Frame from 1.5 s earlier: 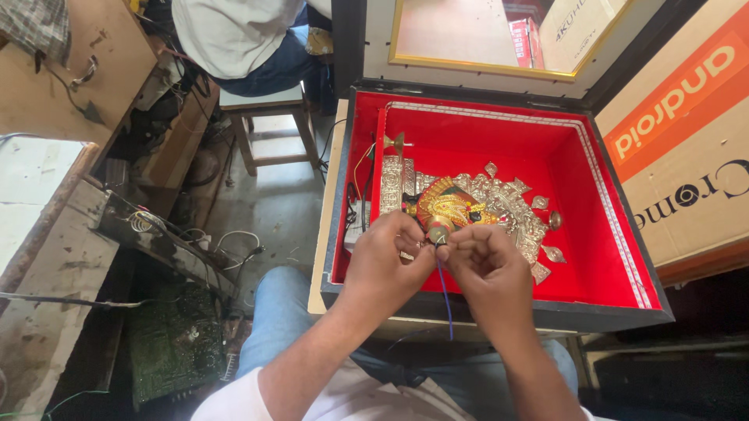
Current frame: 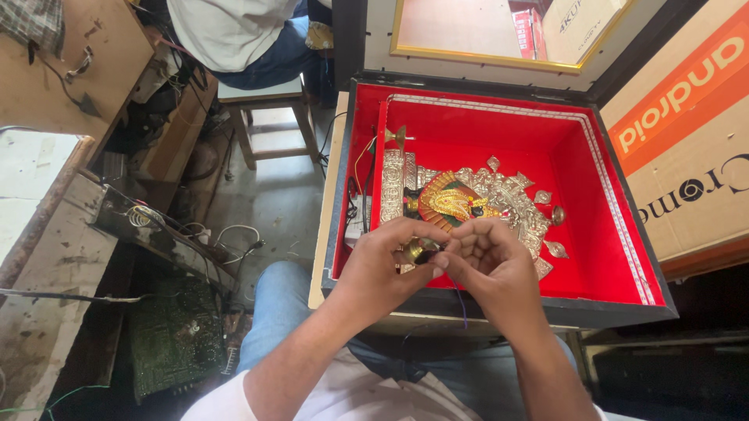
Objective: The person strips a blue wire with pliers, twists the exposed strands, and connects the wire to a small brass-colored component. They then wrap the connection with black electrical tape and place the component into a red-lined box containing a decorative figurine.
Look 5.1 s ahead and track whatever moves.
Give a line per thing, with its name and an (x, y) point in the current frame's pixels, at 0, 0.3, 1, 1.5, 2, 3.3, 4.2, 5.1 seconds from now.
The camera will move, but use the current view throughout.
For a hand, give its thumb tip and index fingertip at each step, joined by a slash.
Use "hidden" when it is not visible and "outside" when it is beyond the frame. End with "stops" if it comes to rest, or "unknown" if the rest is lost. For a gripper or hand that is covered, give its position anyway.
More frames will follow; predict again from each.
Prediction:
small brass lamp: (415, 249) (414, 253) (414, 258) (428, 253) (436, 240) (440, 236) (423, 233) (436, 225)
blue wire: (461, 303) (461, 301) (458, 307) (453, 308) (445, 300) (441, 301) (430, 300) (430, 302)
black electrical tape: (427, 254) (430, 256) (430, 261) hidden hidden (465, 256) (435, 256) (438, 250)
left hand: (442, 267)/(444, 237) (438, 269)/(443, 243) (449, 270)/(434, 252) (441, 264)/(441, 244) (437, 252)/(431, 248) (435, 250)/(428, 245) (422, 239)/(431, 235) (437, 260)/(434, 237)
right hand: (445, 256)/(457, 236) (453, 255)/(460, 242) (454, 257)/(473, 253) (456, 258)/(472, 255) (454, 250)/(472, 252) (452, 254)/(460, 240) (450, 256)/(460, 238) (447, 254)/(452, 235)

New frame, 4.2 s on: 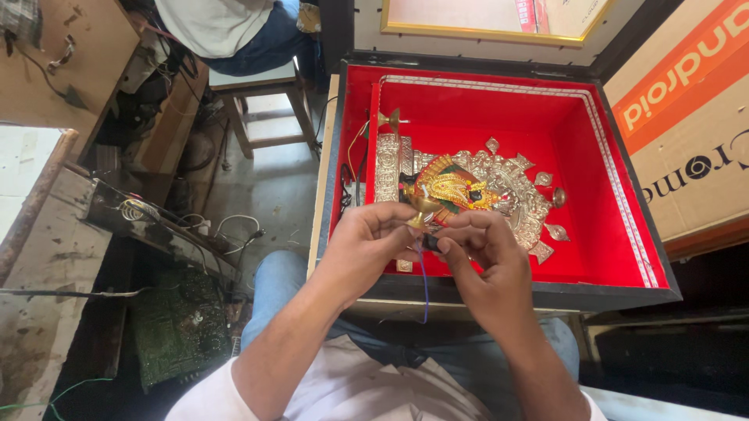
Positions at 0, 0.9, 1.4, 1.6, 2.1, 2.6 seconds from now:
small brass lamp: (418, 220) (431, 211) (431, 214) (429, 214) (429, 215) (420, 203)
blue wire: (426, 288) (426, 289) (403, 291) (400, 293) (393, 296) (437, 282)
left hand: (417, 226)/(426, 222) (433, 247)/(430, 224) (429, 244)/(431, 229) (427, 244)/(430, 226) (420, 238)/(426, 224) (416, 227)/(419, 219)
right hand: (445, 243)/(456, 224) (443, 241)/(447, 221) (442, 240)/(448, 222) (440, 242)/(447, 223) (434, 245)/(438, 225) (444, 235)/(455, 222)

